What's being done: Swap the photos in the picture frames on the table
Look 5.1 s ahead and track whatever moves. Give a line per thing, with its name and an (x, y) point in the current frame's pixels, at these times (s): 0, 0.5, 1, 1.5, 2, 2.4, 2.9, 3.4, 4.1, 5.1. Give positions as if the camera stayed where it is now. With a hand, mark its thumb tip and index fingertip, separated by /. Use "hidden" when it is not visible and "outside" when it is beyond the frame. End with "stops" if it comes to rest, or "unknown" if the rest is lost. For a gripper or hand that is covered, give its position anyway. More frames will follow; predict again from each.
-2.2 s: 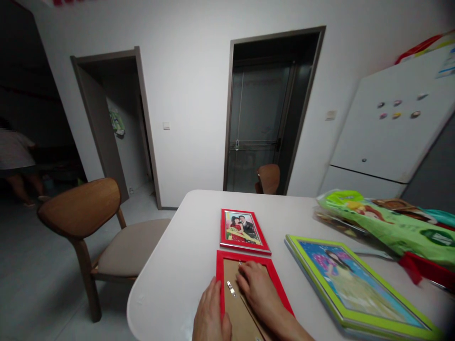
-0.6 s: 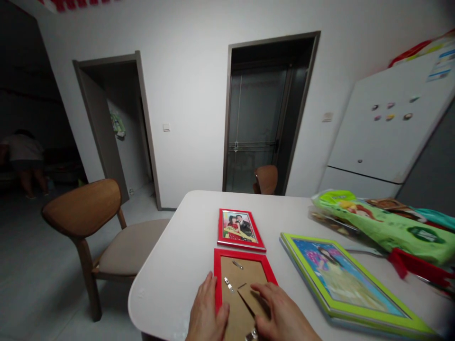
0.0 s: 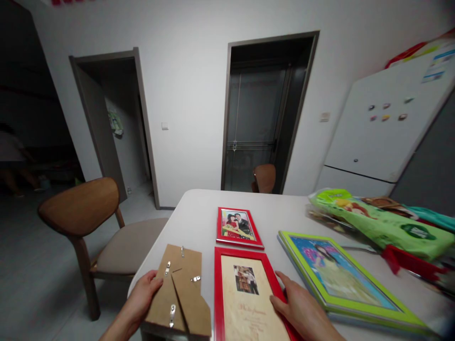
brown backing board: (181, 288) (171, 287) (171, 287) (171, 287) (171, 287) (171, 287) (171, 287) (171, 287) (175, 291) (250, 289)
purple wedding photo with cream card: (250, 296) (253, 289) (211, 286) (218, 290) (226, 279) (268, 298) (262, 299) (262, 299) (254, 289) hidden
left hand: (168, 275)/(169, 277) (265, 337)/(251, 283) (191, 297)/(187, 268) (206, 330)/(210, 287) (215, 275)/(210, 259) (237, 317)/(236, 284) (251, 337)/(246, 307) outside/(249, 312) (160, 337)/(168, 292) (251, 337)/(244, 307)
right hand: (277, 291)/(273, 270) (274, 276)/(274, 255) (279, 282)/(276, 266) (239, 279)/(237, 264) (245, 268)/(238, 262) (278, 278)/(269, 262) (274, 278)/(262, 269) (272, 274)/(265, 271) (214, 296)/(212, 279) (280, 327)/(264, 301)

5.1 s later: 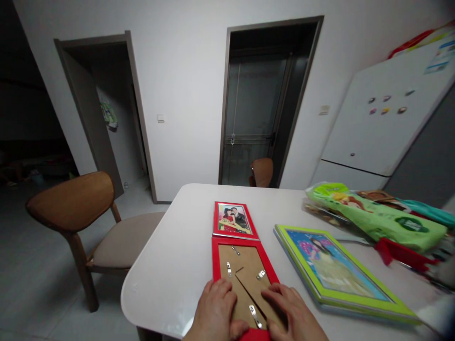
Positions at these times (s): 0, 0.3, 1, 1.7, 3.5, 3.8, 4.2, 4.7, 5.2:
red picture frame: (245, 284) (245, 283) (246, 283) (244, 283) (306, 269) (340, 255) (331, 256) stops
red picture frame: (234, 219) (234, 219) (234, 219) (234, 219) (234, 219) (234, 219) (234, 219) (238, 251) (238, 263)
brown backing board: (245, 284) (246, 283) (245, 279) (245, 279) (308, 267) hidden hidden hidden hidden
red-dress couple photo with white card: (234, 218) (234, 218) (234, 218) (234, 218) (234, 218) (234, 218) (234, 218) (238, 249) hidden
left hand: (245, 331)/(239, 301) outside/(241, 303) outside/(239, 315) outside/(238, 321) (310, 329)/(277, 280) (341, 283)/(312, 243) (296, 267)/(285, 243) (255, 307)/(249, 274) unknown
right hand: (274, 320)/(259, 294) (268, 295)/(259, 282) (264, 318)/(253, 311) (249, 301)/(239, 302) (295, 269)/(270, 263) (360, 247)/(351, 234) (353, 248)/(343, 241) (277, 282)/(272, 263) (285, 283)/(278, 262)

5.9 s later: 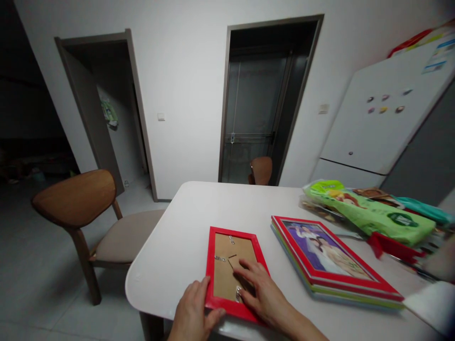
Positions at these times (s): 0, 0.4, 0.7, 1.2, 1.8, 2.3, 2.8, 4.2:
red picture frame: (237, 273) (238, 270) (238, 272) (233, 261) (235, 272) (237, 272) (236, 275) (240, 272)
brown backing board: (235, 270) (235, 267) (235, 267) (235, 267) (235, 267) (235, 267) (235, 272) (169, 259)
left hand: (218, 309)/(210, 279) (234, 325)/(229, 294) (231, 329)/(227, 299) (227, 303)/(227, 293) (231, 335)/(225, 292) (228, 332)/(225, 291) (227, 323)/(224, 281) (159, 253)/(158, 252)
right hand: (244, 291)/(233, 273) (242, 300)/(234, 302) (226, 268)/(221, 264) (245, 268)/(241, 264) (254, 262)/(248, 266) (231, 243)/(227, 239) (248, 279)/(240, 261) (250, 282)/(253, 284)

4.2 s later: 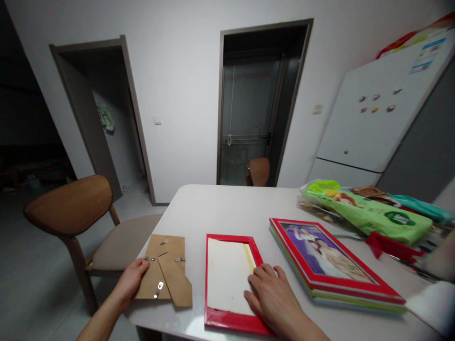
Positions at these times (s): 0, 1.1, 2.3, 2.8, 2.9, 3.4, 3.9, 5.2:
red picture frame: (236, 281) (244, 276) (242, 291) (242, 291) (242, 291) (239, 288) (233, 282) (233, 282)
red-dress couple photo with white card: (231, 277) (213, 264) (222, 271) (227, 281) (229, 279) (258, 267) (245, 276) (236, 277)
left hand: (154, 262)/(154, 261) (205, 255)/(199, 240) (201, 271)/(198, 260) (216, 269)/(216, 274) (222, 273)/(223, 277) (225, 284)/(224, 274) outside/(231, 289) outside/(231, 320)
right hand: (248, 290)/(251, 292) (259, 259)/(256, 260) (248, 250)/(226, 251) (240, 273)/(222, 271) (245, 265)/(225, 264) (262, 250)/(256, 245) (250, 260)/(245, 253) (249, 260)/(248, 250)

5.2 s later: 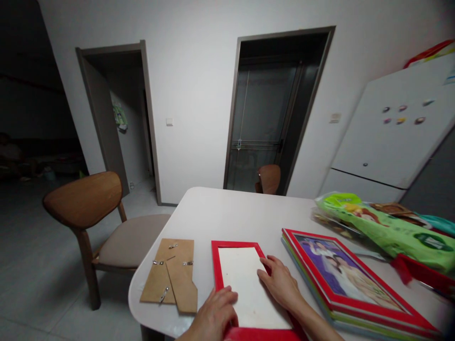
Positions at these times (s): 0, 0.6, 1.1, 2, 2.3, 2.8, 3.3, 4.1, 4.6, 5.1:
brown backing board: (169, 272) (169, 272) (173, 282) (248, 283) stops
left hand: outside/(243, 332) (214, 333)/(220, 300) (159, 328)/(166, 303) outside/(243, 303) outside/(245, 325) outside/(242, 313) outside/(242, 318) outside/(239, 319) outside/(239, 308) outside/(238, 316)
right hand: (261, 269)/(259, 259) (255, 287)/(251, 272) (184, 305)/(179, 278) (269, 310)/(261, 292) (267, 279)/(259, 272) (269, 280)/(261, 277) (270, 276)/(264, 280) (255, 324)/(242, 318) (226, 270)/(225, 277) (236, 252)/(236, 253)

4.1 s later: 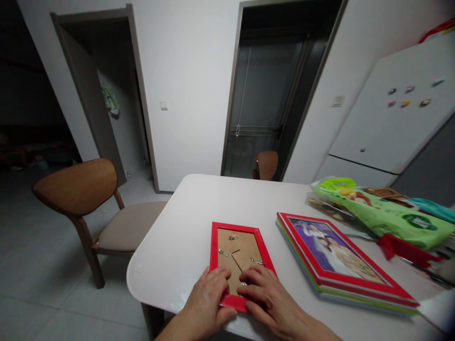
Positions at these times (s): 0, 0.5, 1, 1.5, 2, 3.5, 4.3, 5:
red picture frame: (334, 252) (334, 252) (334, 252) (334, 252) (334, 252) (238, 228) (250, 241) (250, 241)
red picture frame: (242, 265) (242, 265) (242, 269) (241, 265) (289, 248) (237, 208) stops
brown backing board: (240, 260) (240, 260) (240, 260) (240, 264) (286, 244) hidden hidden hidden
lime green picture frames: (341, 295) (341, 295) (341, 295) (341, 295) (341, 295) (238, 234) (252, 244) (252, 244)
left hand: (236, 315)/(233, 294) (235, 317)/(233, 285) (237, 323)/(232, 292) (237, 310)/(230, 288) (310, 305)/(265, 239) (212, 213)/(211, 212) (244, 192)/(248, 201) (226, 220)/(232, 234)
right hand: (248, 299)/(236, 294) (222, 251)/(220, 258) (231, 234)/(231, 236) (249, 224)/(249, 226) (286, 252)/(276, 244) (259, 210)/(258, 207) (272, 198)/(259, 207) (245, 234)/(243, 226)

